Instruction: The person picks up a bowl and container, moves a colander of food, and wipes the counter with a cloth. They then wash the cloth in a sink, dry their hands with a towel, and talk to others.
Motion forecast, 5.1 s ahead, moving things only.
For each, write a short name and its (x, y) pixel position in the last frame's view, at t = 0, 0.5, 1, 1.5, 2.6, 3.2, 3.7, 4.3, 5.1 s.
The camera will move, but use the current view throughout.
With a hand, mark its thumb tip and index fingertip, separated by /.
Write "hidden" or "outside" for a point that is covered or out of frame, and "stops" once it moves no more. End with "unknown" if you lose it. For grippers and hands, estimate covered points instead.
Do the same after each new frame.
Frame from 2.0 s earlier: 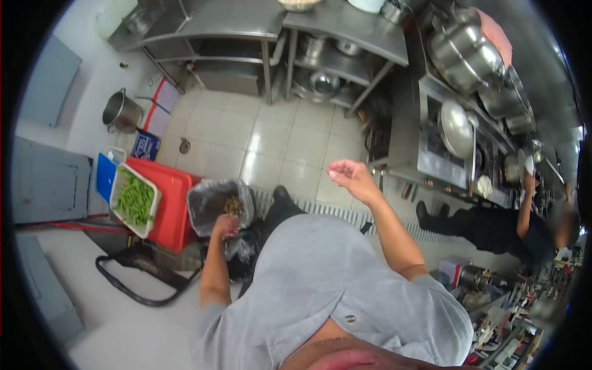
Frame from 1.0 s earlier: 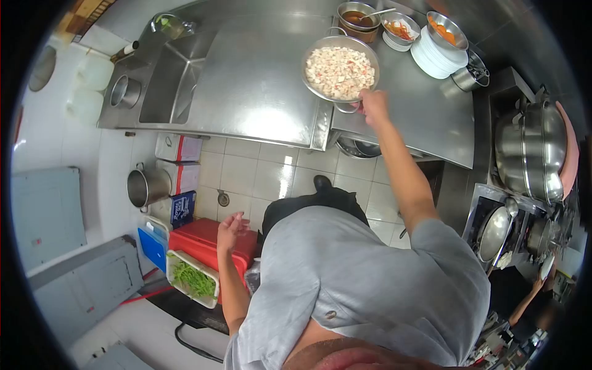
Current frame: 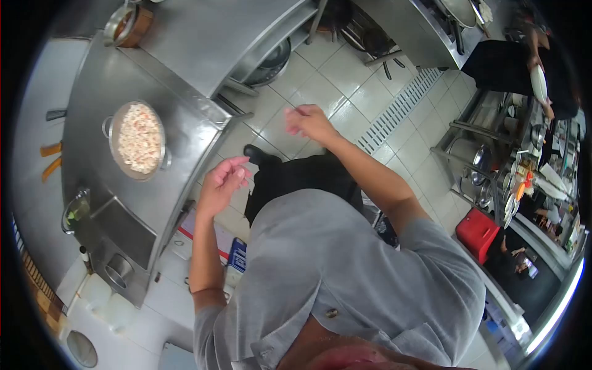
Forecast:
stack of steel bowls: hidden hidden (231, 45) (240, 50) (331, 72) (301, 58) (282, 78) (274, 42) hidden
empty steel pot: hidden hidden hidden hidden (238, 47) (257, 47) (262, 49) (249, 175) (128, 212)
left hand: (243, 171)/(246, 160) (285, 78)/(266, 64) (244, 51)/(235, 49) (252, 59)/(250, 49) (240, 40)/(230, 39) (260, 59)/(261, 55) (275, 68)/(279, 60) (220, 189)/(221, 180) (131, 222)/(128, 219)
right hand: (286, 112)/(290, 123) (339, 106)/(339, 102) (330, 108)/(331, 105) (261, 36)/(267, 36) (348, 80)/(348, 82) (318, 67)/(320, 70) (295, 86)/(295, 90) (280, 43)/(281, 45) (157, 146)/(169, 148)

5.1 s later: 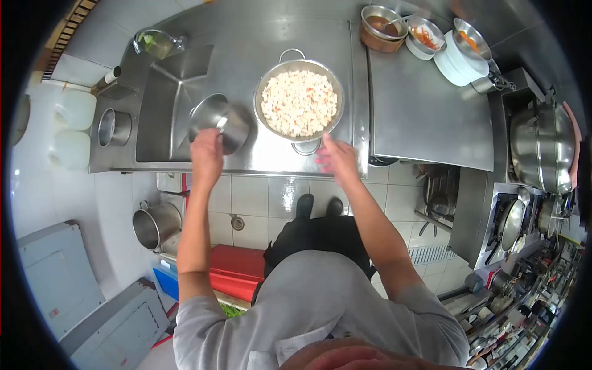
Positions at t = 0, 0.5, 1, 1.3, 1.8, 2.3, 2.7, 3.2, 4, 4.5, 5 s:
steel colander of chopped food: (299, 101) (289, 71) (240, 55) (245, 31) (252, 29) (252, 29) (252, 29) hidden hidden hidden hidden
empty steel pot: (219, 125) (225, 99) (238, 82) (247, 72) (262, 56) (262, 56) (262, 56) hidden hidden hidden hidden
left hand: (219, 138)/(219, 132) (202, 121)/(208, 120) (193, 72)/(221, 74) (223, 49)/(235, 51) (278, 121)/(302, 127) (421, 328)/(425, 322) (435, 347)/(437, 342) (467, 353)/(469, 350) (481, 350)/(480, 349) (491, 350)/(489, 351) outside
right hand: (326, 136)/(323, 146) (313, 104)/(311, 108) (261, 76)/(260, 83) (254, 50)/(255, 66) (423, 301)/(416, 281) (352, 332)/(345, 332) (388, 345)/(387, 345) (426, 352)/(423, 352) outside outside outside

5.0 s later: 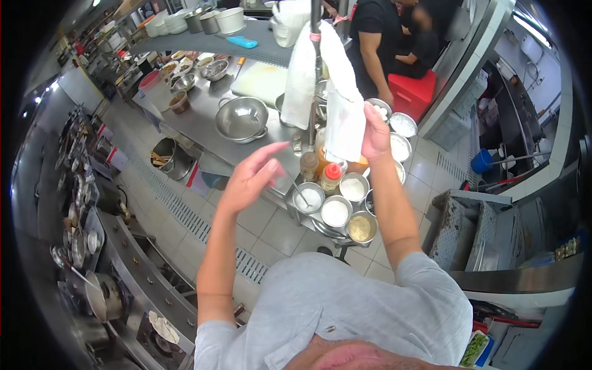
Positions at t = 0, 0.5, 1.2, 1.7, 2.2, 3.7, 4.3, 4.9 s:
white towel: (343, 100) (322, 83) (329, 78) (319, 77) stops
empty steel colander: (241, 118) (241, 118) (241, 118) (241, 118) (231, 143) (240, 135) (247, 130) (247, 130)
left hand: (276, 161)/(284, 147) (300, 96)/(322, 104) (307, 141)/(316, 142) (227, 133)/(221, 145) (212, 158)/(215, 160) (221, 146)/(223, 149) (155, 151)/(158, 151) (131, 106)/(129, 102)
right hand: (365, 106)/(348, 101) (337, 114)/(326, 112) (338, 101)/(340, 95) (368, 209)/(370, 198) (352, 217)/(355, 209) (219, 163)/(221, 158) (179, 152)/(182, 148) (167, 138)/(171, 136)

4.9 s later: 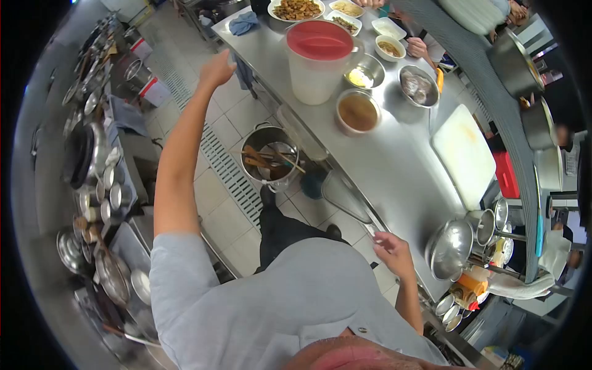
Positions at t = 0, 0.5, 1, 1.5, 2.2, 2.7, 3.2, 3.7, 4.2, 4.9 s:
empty steel colander: (450, 249) (450, 249) (450, 249) (450, 249) (447, 251) (373, 210) (338, 202) (339, 198) (346, 201) (349, 195)
blue cloth: (243, 23) (250, 21) (240, 70) (373, 222) (453, 314) (462, 162) (449, 187) (461, 195) (469, 212) (455, 233)
left hand: (233, 65)/(227, 51) (247, 28)/(247, 16) (229, 72)/(236, 67) (358, 228)/(375, 213) (434, 246)/(432, 244) (343, 209)/(346, 201) (299, 208)/(299, 206) (297, 205)/(296, 205) (307, 208)/(307, 206) (309, 201)/(309, 199)
right hand: (376, 248)/(377, 236) (311, 214)/(320, 209) (299, 203)/(308, 200) (385, 224)/(386, 212) (457, 325)/(463, 316) (451, 178)/(454, 164) (441, 199)/(443, 190) (453, 208)/(453, 203) (460, 218)/(462, 215) (475, 235)/(475, 240)

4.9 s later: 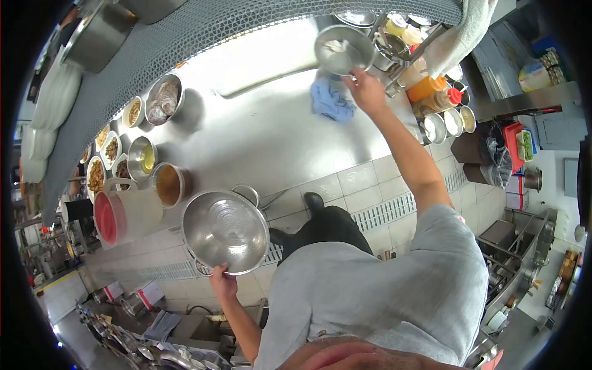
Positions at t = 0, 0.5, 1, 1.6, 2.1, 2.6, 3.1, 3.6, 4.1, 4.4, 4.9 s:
empty steel colander: (226, 232) (215, 234) (215, 235) (216, 234) (212, 235) (212, 232) (215, 233) (329, 96) (351, 75) stops
blue cloth: (330, 101) (330, 101) (340, 65) (336, 101) (320, 79) (368, 135) (350, 83) (393, 185) (393, 159) (345, 139) (323, 159)
steel pot with white scraps: (343, 51) (255, 125) (247, 130) stops
left hand: (221, 266)/(220, 266) (213, 270)/(213, 271) (216, 271)/(216, 274) (215, 271)/(215, 273) (208, 271)/(208, 272) (206, 269)/(206, 269) (209, 272)/(205, 261) (285, 124)/(284, 125) (333, 96)/(330, 99) (220, 166)/(213, 155) (222, 144)/(225, 146)
right hand: (343, 78)/(353, 77) (277, 152)/(277, 137) (349, 72)/(342, 57) (352, 105)/(342, 100) (334, 85)/(324, 79) (385, 140)/(370, 131) (362, 92)/(356, 84) (405, 188)/(397, 182) (403, 168)/(397, 155) (356, 148)/(350, 136) (334, 161)/(338, 129)

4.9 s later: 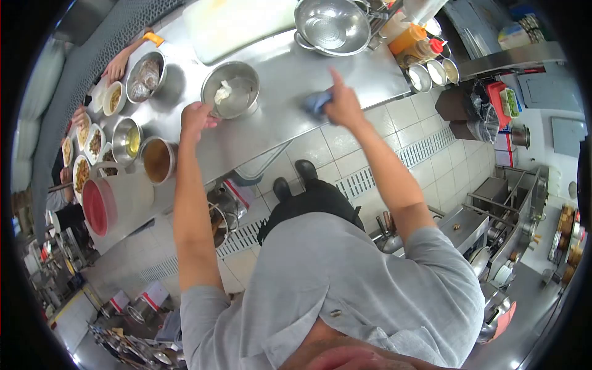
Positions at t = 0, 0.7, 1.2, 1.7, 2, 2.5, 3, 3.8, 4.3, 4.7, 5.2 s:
empty steel colander: (333, 25) (328, 68) (327, 69) (327, 69) (327, 69) hidden hidden hidden hidden hidden hidden
blue cloth: (316, 104) (344, 117) (420, 154) (467, 176) (500, 172) (523, 152) (536, 159) (547, 163) (548, 180) (544, 187) (538, 196)
steel pot with white scraps: (230, 90) outside (329, 15) (323, 16) (323, 16) hidden hidden hidden hidden hidden hidden
left hand: (210, 104)/(213, 108) outside/(263, 4) (315, 13)/(312, 17) (461, 89)/(458, 86) (500, 153)/(497, 145) (526, 148)/(520, 152) (540, 155)/(536, 163) (550, 162)/(547, 166) (551, 181)/(546, 183) (545, 189)/(543, 190) (538, 199)/(536, 200)
right hand: (328, 104)/(328, 74) (355, 120)/(348, 103) (427, 157)/(428, 144) (469, 181)/(471, 176) (502, 176)/(502, 170) (527, 158)/(526, 155) (521, 196)/(519, 196) (526, 209)/(525, 218) (534, 202)/(532, 209) (534, 224)/(532, 221) (535, 220)/(535, 221)

